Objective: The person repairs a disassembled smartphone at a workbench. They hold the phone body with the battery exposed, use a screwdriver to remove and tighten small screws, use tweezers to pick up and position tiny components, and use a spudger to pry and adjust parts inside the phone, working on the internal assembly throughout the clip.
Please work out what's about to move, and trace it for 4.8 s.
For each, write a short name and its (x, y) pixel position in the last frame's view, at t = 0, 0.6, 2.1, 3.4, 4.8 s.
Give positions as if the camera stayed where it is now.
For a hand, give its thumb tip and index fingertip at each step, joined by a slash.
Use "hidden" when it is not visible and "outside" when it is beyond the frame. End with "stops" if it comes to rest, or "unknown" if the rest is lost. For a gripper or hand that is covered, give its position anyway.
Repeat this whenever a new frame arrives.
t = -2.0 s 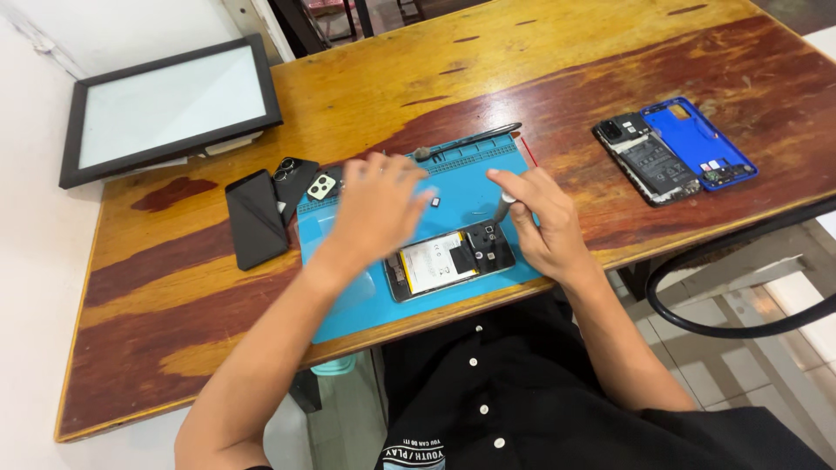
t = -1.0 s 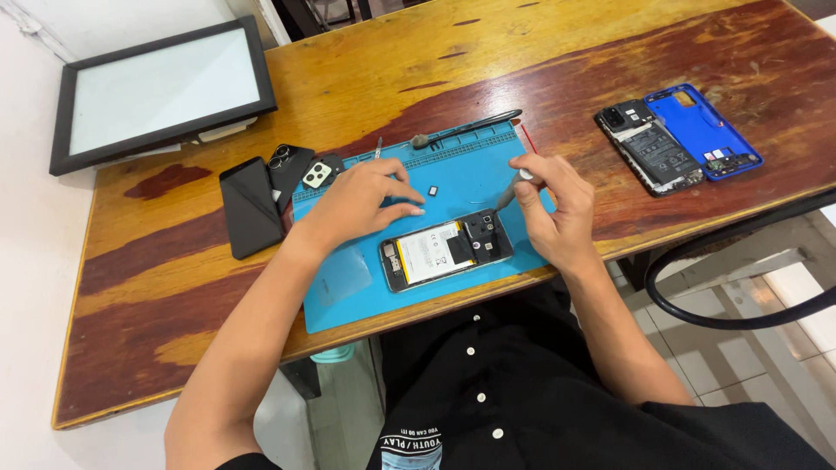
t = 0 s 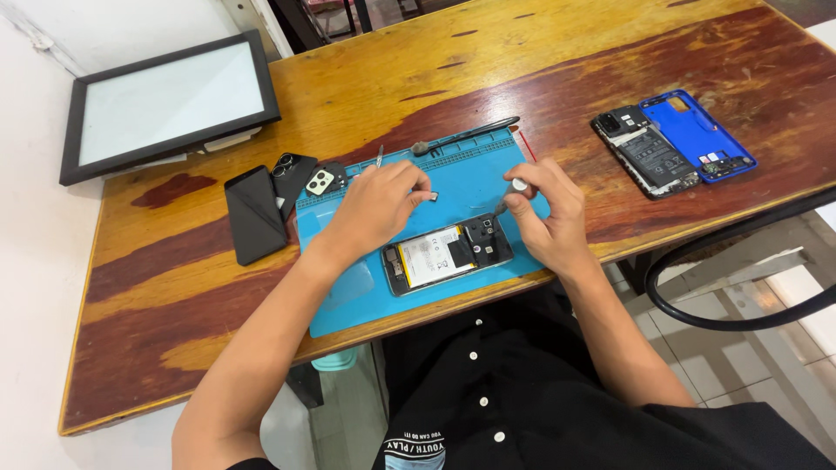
left hand: (430, 197)/(420, 191) (443, 200)/(429, 195) (455, 201)/(458, 205) stops
right hand: (504, 190)/(509, 176) (494, 201)/(508, 189) (499, 190)/(494, 170) (504, 180)/(509, 175) (499, 171)/(504, 170)

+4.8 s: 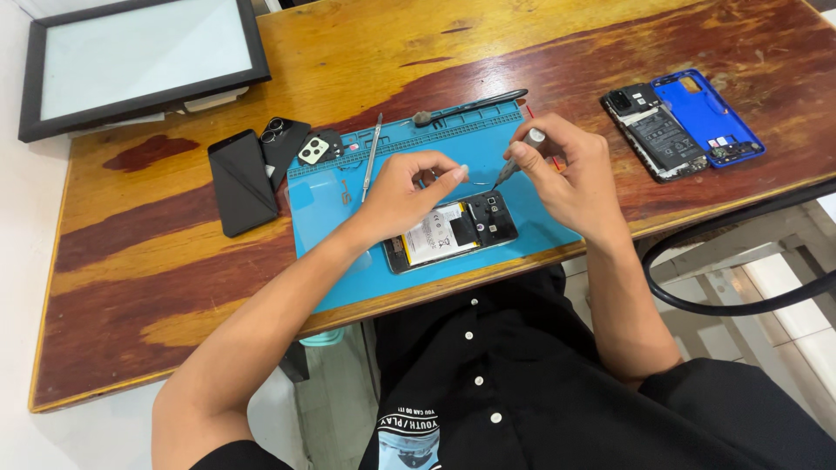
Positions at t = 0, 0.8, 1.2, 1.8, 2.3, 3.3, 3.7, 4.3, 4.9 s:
silver precision screwdriver: (512, 164) (498, 168) (496, 170) (506, 174) (505, 174) (502, 179) (504, 177) (506, 174) (514, 170)
left hand: (463, 176)/(465, 182) (431, 139)/(437, 161) (435, 145)/(443, 164) (457, 173)/(458, 177) (485, 238)/(484, 196) (482, 235)/(487, 182) (484, 251)/(484, 191) (478, 216)/(475, 188) (464, 202)/(464, 195)
right hand: (512, 145)/(516, 145) (503, 181)/(513, 164) (502, 181)/(511, 164) (507, 173)/(516, 158) (499, 161)/(507, 155) (496, 170)/(503, 161) (497, 168)/(505, 156) (513, 168)/(512, 153) (521, 171)/(519, 153)

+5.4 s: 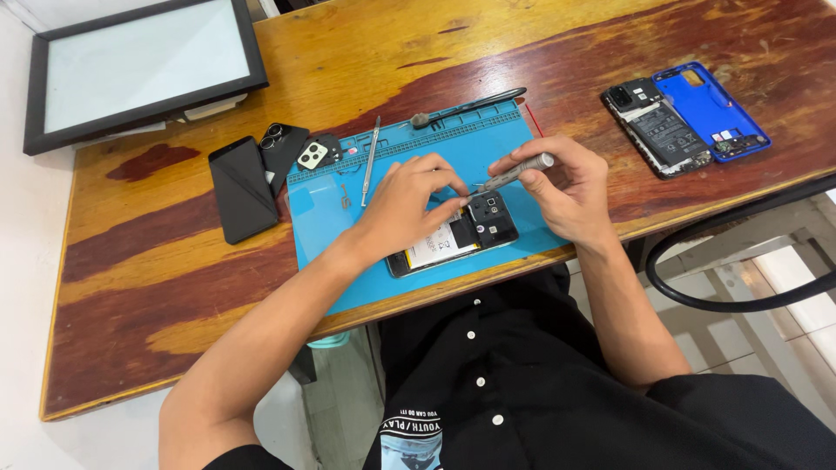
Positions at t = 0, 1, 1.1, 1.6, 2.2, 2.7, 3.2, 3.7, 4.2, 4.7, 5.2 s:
silver precision screwdriver: (512, 176) (512, 177) (512, 179) (513, 173) (509, 174) (498, 180) (497, 173) (503, 172) (506, 172) (502, 174) (528, 166)
left hand: (463, 206)/(463, 198) (464, 208)/(464, 199) (466, 211)/(467, 194) (483, 250)/(475, 197) (486, 254)/(488, 190) (490, 261)/(488, 181) (408, 142)/(402, 125) (398, 161)/(398, 148) (411, 203)/(412, 193) (426, 183)/(413, 178) (433, 180)/(427, 175)
right hand: (518, 174)/(517, 156) (516, 178)/(515, 160) (515, 177)/(514, 158) (516, 161)/(516, 134) (506, 163)/(517, 133) (500, 171)/(498, 145) (496, 156)/(502, 142) (497, 159)/(514, 146) (502, 156)/(513, 144) (496, 161)/(505, 149) (532, 142)/(543, 132)

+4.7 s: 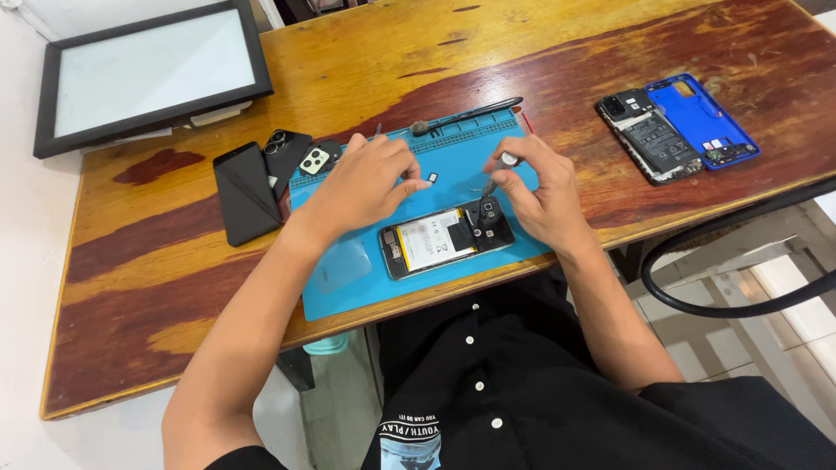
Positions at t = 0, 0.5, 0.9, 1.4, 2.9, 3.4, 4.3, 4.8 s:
silver precision screwdriver: (495, 180) (521, 172) (510, 178) (507, 178) (499, 176) (501, 179) (506, 174) (517, 167)
left hand: (422, 189)/(409, 184) (428, 186)/(423, 181) (429, 188)/(423, 182) (436, 194)/(428, 189) (444, 206)/(435, 201) stops
right hand: (490, 167)/(498, 156) (524, 149)/(534, 139) (509, 155)/(520, 145) (508, 156)/(511, 153) (492, 163)/(494, 154) (499, 173)/(497, 162) (507, 160)/(505, 151) (528, 153)/(522, 143)

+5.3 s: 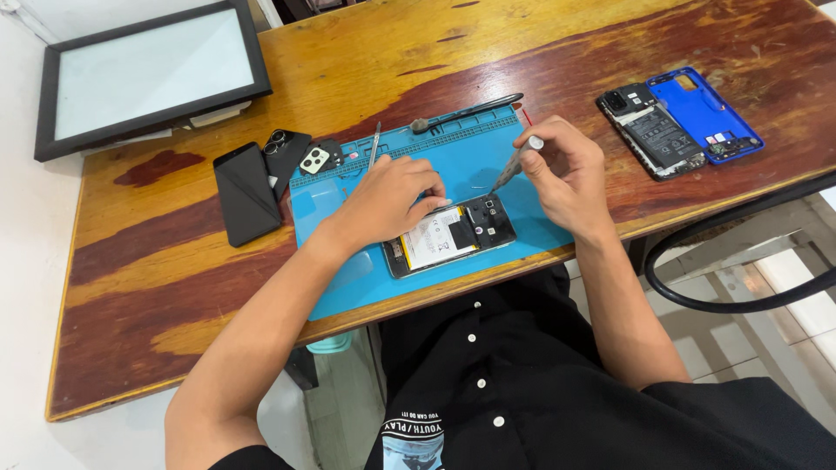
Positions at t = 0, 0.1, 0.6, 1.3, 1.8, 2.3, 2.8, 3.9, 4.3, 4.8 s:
left hand: (444, 205)/(436, 201) (444, 205)/(437, 200) (469, 215)/(468, 208) (445, 195)/(438, 190) (448, 167)/(453, 178) (448, 165)/(453, 182) stops
right hand: (517, 151)/(519, 145) (521, 152)/(520, 143) (531, 163)/(525, 145) (522, 152)/(526, 136) (530, 174)/(538, 149) (535, 172)/(544, 151) (534, 172)/(543, 151) (532, 172)/(541, 151) (533, 171)/(542, 151) (527, 177)/(535, 156)

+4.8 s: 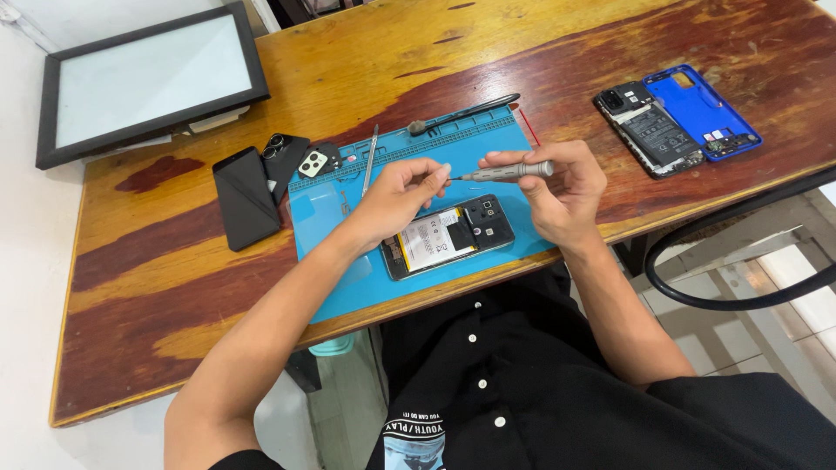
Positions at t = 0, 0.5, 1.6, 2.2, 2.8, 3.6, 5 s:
silver precision screwdriver: (507, 172) (514, 178) (506, 181) (509, 179) (511, 178) (514, 178) (525, 184)
left hand: (449, 173)/(452, 189) (481, 233)/(482, 197) (486, 238)/(489, 199) (483, 236)/(480, 189) (483, 236)/(480, 195) (483, 235)/(483, 194) (476, 218)/(464, 210)
right hand: (522, 180)/(530, 159) (514, 168)/(525, 158) (503, 168)/(517, 154) (507, 166)/(518, 152) (510, 166)/(521, 153) (513, 168)/(525, 153) (539, 177)/(549, 159)

